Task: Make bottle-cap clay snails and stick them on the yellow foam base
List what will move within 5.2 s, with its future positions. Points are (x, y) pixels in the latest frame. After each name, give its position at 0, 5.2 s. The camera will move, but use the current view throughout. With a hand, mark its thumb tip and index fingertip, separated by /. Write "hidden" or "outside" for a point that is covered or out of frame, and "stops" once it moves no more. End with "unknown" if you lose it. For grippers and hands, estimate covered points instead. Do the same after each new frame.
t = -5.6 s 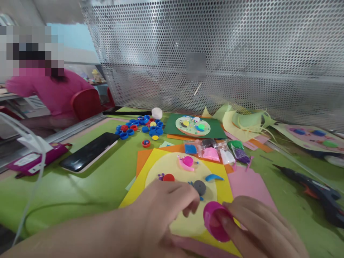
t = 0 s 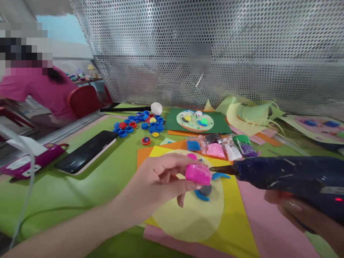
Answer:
left hand: (199, 184)/(208, 171) (192, 178)/(189, 175)

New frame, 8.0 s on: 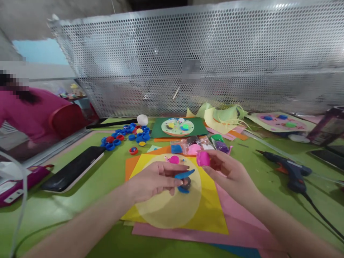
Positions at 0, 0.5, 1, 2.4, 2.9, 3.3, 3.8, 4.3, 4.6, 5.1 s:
pink bottle cap: (203, 159) (197, 177) (192, 187) (196, 189) (195, 191) (193, 191) (193, 186) (189, 191) stops
blue clay crescent (snail body): (184, 175) (175, 177) (176, 186) (182, 185) (182, 189) (179, 186) (181, 184) (178, 194) (177, 192) (177, 190)
left hand: (186, 184)/(188, 168) (180, 174)/(184, 167) (182, 178)/(182, 169) (189, 206)/(191, 166) (188, 216)/(188, 161) (185, 216)/(190, 161) (173, 176)/(186, 165) (177, 183)/(172, 195) (175, 182)/(173, 193) (171, 179)/(177, 165)
right hand: (205, 166)/(201, 156) (199, 185)/(194, 169) (195, 194)/(189, 178) (195, 201)/(193, 178) (195, 205)/(194, 184) (193, 205)/(191, 184) (195, 193)/(193, 177) (193, 199)/(189, 184) stops

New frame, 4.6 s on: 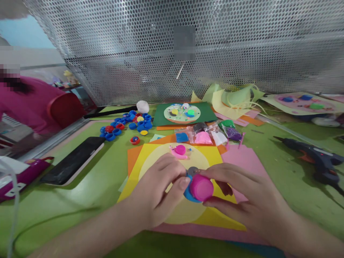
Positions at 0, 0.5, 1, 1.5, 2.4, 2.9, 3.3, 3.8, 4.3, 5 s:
pink bottle cap: (202, 188) (203, 188) (203, 191) (208, 184) (205, 190) (205, 190) (204, 192) stops
blue clay crescent (snail body): (188, 192) (188, 189) (189, 196) (192, 187) (190, 192) (190, 193) (189, 195) (189, 201) (187, 193) (187, 194)
left hand: (184, 178)/(182, 190) (180, 175)/(186, 157) (186, 185)/(191, 176) (208, 224)/(181, 185) (209, 223)/(178, 206) (194, 205)/(167, 204) (192, 191)/(176, 199) (187, 183)/(179, 197) (176, 175)/(184, 166) (177, 175)/(183, 166)
right hand: (207, 197)/(202, 180) (206, 199)/(204, 182) (206, 199)/(204, 184) (210, 195)/(207, 177) (209, 201)/(206, 183) (210, 200)/(205, 181) (212, 199)/(205, 180) (211, 202)/(204, 182) (210, 200)/(204, 182) (209, 199)/(204, 182)

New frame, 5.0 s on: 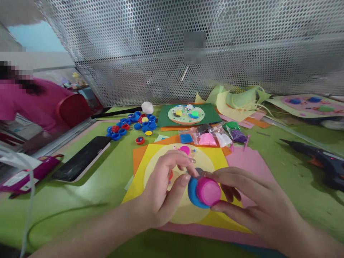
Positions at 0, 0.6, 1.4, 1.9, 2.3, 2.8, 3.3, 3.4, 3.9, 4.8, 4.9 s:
pink bottle cap: (208, 191) (209, 189) (215, 184) (225, 161) (223, 165) (233, 176) (229, 173) (230, 171) (231, 175) stops
blue clay crescent (snail body): (193, 193) (196, 195) (200, 183) (213, 163) (217, 168) (221, 175) (221, 176) (221, 173) (224, 180) stops
left hand: (184, 175)/(189, 166) (193, 180)/(186, 195) (199, 192)/(196, 203) (187, 174)/(181, 192) (186, 163)/(191, 159) (192, 149)/(202, 135) (198, 148)/(201, 137) (203, 147)/(201, 138) (216, 168)/(208, 153) (212, 168)/(203, 148) (212, 169)/(203, 148)
right hand: (215, 200)/(210, 182) (217, 198)/(210, 179) (220, 193)/(217, 174) (227, 170)/(223, 159) (224, 166)/(223, 169) (226, 166)/(241, 183) (223, 163)/(243, 181) (224, 158)/(240, 176) (222, 173)/(214, 160) (228, 174)/(220, 170) (227, 175)/(218, 171)

